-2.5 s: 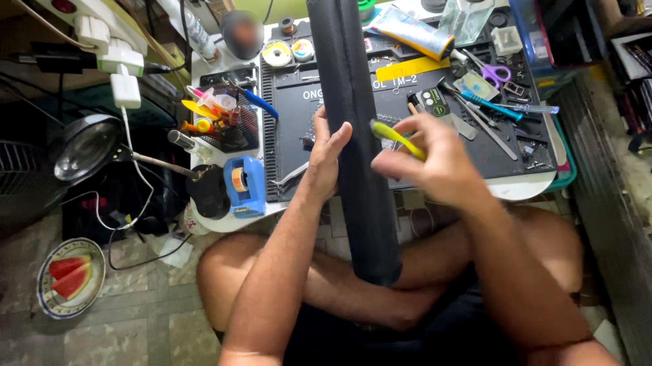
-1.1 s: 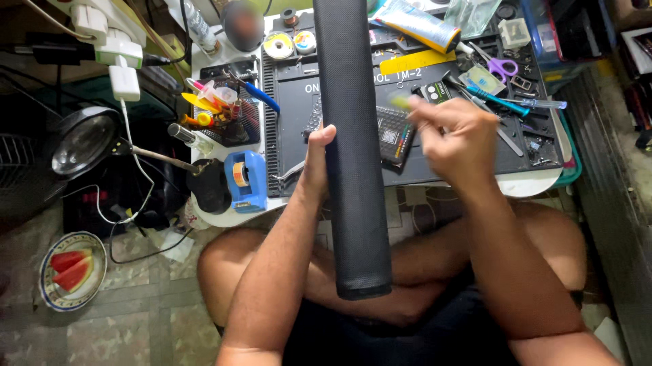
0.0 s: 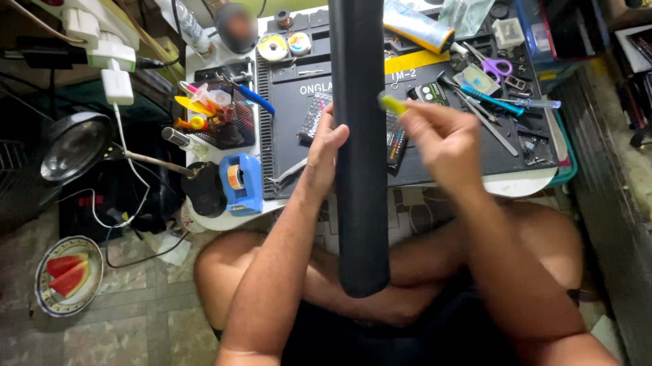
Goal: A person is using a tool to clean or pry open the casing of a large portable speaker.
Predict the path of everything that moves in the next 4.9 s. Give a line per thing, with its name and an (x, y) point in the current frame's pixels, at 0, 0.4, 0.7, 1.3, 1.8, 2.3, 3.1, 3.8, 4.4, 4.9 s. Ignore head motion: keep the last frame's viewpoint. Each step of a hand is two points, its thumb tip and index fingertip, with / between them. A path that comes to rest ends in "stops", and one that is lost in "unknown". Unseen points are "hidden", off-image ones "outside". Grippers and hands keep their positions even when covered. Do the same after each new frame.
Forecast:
long black portable speaker: (361, 132) (367, 132) (355, 135) (358, 139) (359, 141) (353, 143) (353, 138) (358, 141) stops
yellow-green toothbrush: (416, 119) (407, 128) (395, 127) (388, 185) (403, 141) (396, 124) (407, 130) (391, 164) (402, 134) (392, 153)
left hand: (346, 122)/(354, 96) (339, 122)/(345, 96) (340, 113)/(373, 114) (337, 109)/(362, 110) (336, 118)/(353, 108) (331, 123)/(344, 103) (332, 123)/(342, 101) (338, 124)/(346, 102) (337, 118)/(351, 102) (334, 117)/(347, 103)
right hand: (399, 115)/(397, 106) (367, 156)/(383, 112) (387, 129)/(379, 110) (391, 186)/(356, 180) (397, 135)/(388, 132) (368, 129)/(366, 120) (388, 125)/(386, 125) (365, 177)/(369, 171) (377, 134)/(380, 129) (366, 161)/(368, 157)

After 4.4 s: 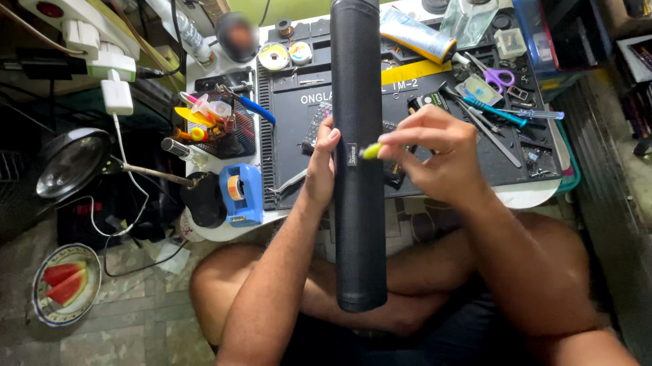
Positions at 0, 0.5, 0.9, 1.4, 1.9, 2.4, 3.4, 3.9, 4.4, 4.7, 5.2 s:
long black portable speaker: (359, 153) (359, 152) (366, 154) (366, 154) (363, 155) (364, 155) (363, 152) (359, 166) stops
yellow-green toothbrush: (402, 148) (392, 168) (398, 135) (388, 175) (417, 120) (403, 136) (400, 137) (396, 135) (405, 151) (397, 184) (435, 108)
left hand: (336, 130)/(350, 113) (333, 129)/(347, 114) (346, 132)/(350, 106) (340, 127)/(354, 104) (336, 129)/(349, 107) (334, 131)/(348, 111) (342, 133)/(347, 111) (330, 120)/(378, 133) (322, 134)/(354, 129) (332, 127)/(358, 112) (338, 129)/(368, 128)
right hand: (377, 148)/(380, 143) (366, 176)/(369, 172) (379, 129)/(379, 128) (356, 183)/(362, 178) (397, 118)/(399, 117) (388, 127)/(383, 137) (358, 166)/(391, 112) (366, 152)/(377, 154) (394, 139)/(378, 119) (376, 189)/(366, 180) (413, 105)/(418, 97)

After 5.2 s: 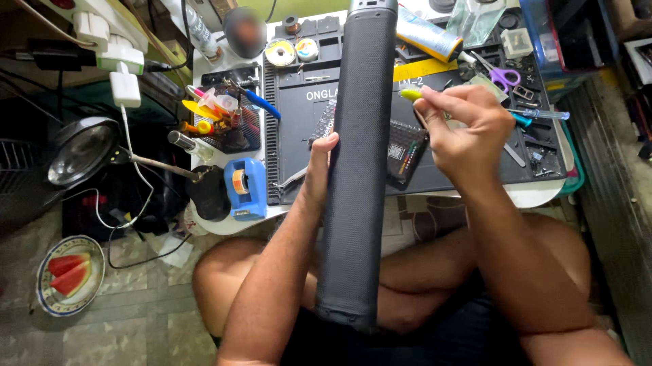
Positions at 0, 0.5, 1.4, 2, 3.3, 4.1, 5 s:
long black portable speaker: (360, 158) (362, 158) (363, 162) (363, 164) (365, 154) (359, 148) (356, 144)
yellow-green toothbrush: (440, 105) (405, 134) (440, 113) (391, 176) (392, 175) (414, 142) (396, 164)
left hand: (343, 124)/(372, 125) (340, 131)/(367, 129) (348, 146)/(358, 112) (342, 129)/(345, 95) (340, 128)/(350, 98) (340, 134)/(357, 107) (326, 123)/(334, 88)
right hand: (418, 102)/(423, 93) (388, 128)/(388, 133) (417, 105)/(424, 97) (368, 180)/(366, 177) (349, 199)/(374, 122) (401, 145)/(396, 128) (377, 166)/(377, 167)

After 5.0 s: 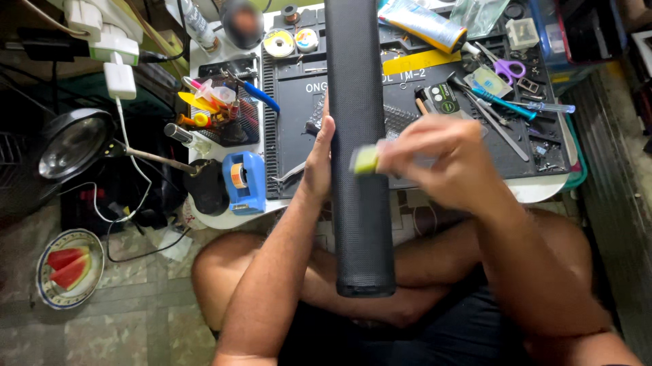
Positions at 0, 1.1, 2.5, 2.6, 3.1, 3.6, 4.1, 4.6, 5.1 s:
long black portable speaker: (359, 137) (354, 137) (354, 138) (357, 140) (362, 139) (365, 141) (368, 141) (369, 144) (372, 156)
yellow-green toothbrush: (399, 158) (433, 117) (416, 119) (410, 146) (420, 109) (399, 135) (388, 118) (390, 91) (405, 108)
left hand: (328, 115)/(337, 80) (327, 116)/(328, 82) (340, 124)/(386, 139) (333, 113)/(378, 128) (336, 121)/(348, 90) (340, 117)/(348, 88) (352, 142)/(343, 89) (353, 136)/(345, 87) (366, 155)/(356, 96)
right hand: (380, 160)/(380, 161) (417, 115)/(419, 110) (411, 130)/(396, 94) (393, 152)/(384, 134) (406, 107)/(403, 104) (380, 140)/(381, 132) (366, 122)/(362, 112) (366, 100)/(366, 86) (390, 111)/(390, 100)

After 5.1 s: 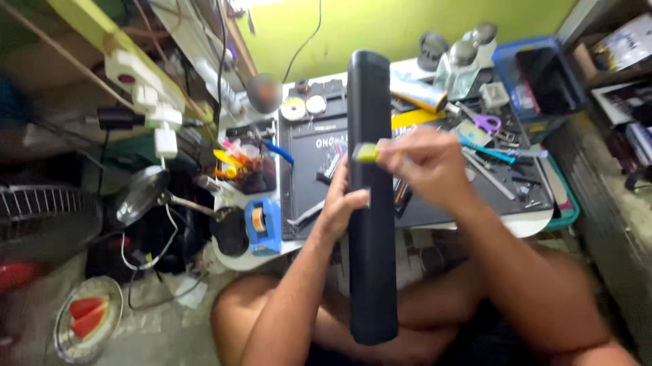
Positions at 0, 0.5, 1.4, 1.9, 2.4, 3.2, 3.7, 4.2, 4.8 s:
long black portable speaker: (372, 195) (366, 190) (359, 192) (365, 185) (359, 187) (366, 187) (365, 179) (387, 181) (400, 220)
yellow-green toothbrush: (395, 155) (406, 152) (390, 169) (404, 164) (396, 177) (412, 176) (403, 172) (432, 177) (428, 225)
left hand: (366, 194)/(356, 145) (388, 196)/(370, 147) (339, 177)/(355, 146) (357, 185)/(342, 130) (338, 163)/(366, 158) (354, 161)/(364, 144) (349, 159)/(353, 138) (313, 165)/(357, 157) (345, 176)/(390, 184)
right hand: (383, 157)/(382, 149) (392, 156)/(394, 149) (375, 171)/(375, 165) (385, 165)/(385, 158) (382, 182)/(380, 178) (398, 176)/(398, 177) (374, 196)/(392, 175) (397, 228)/(401, 185) (412, 205)/(395, 185)

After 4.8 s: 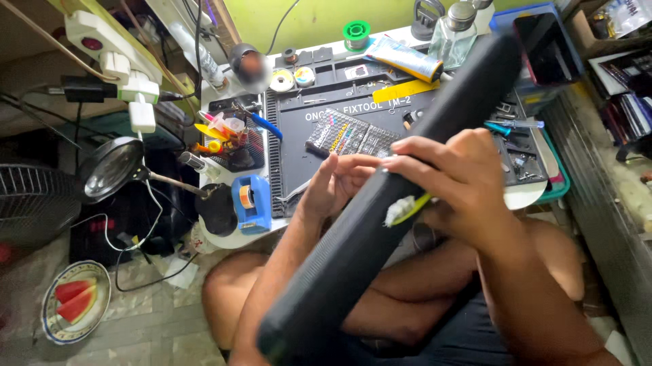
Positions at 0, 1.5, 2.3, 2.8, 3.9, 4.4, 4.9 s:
long black portable speaker: (392, 198) (353, 172) (350, 164) (366, 162) (356, 182) stops
yellow-green toothbrush: (422, 202) (388, 187) (389, 156) (392, 154) (400, 118) (434, 108) (409, 132)
left hand: (335, 155)/(382, 163) (324, 135)/(362, 137) (329, 140)/(364, 146) (347, 150)/(365, 131) (343, 147)/(358, 132) (353, 154)/(355, 126) (343, 146)/(362, 131)
right hand: (406, 182)/(387, 161) (375, 193)/(363, 188) (373, 158)/(372, 149) (377, 157)/(379, 149) (386, 113)/(388, 111) (415, 103)/(420, 98) (394, 132)/(396, 130)

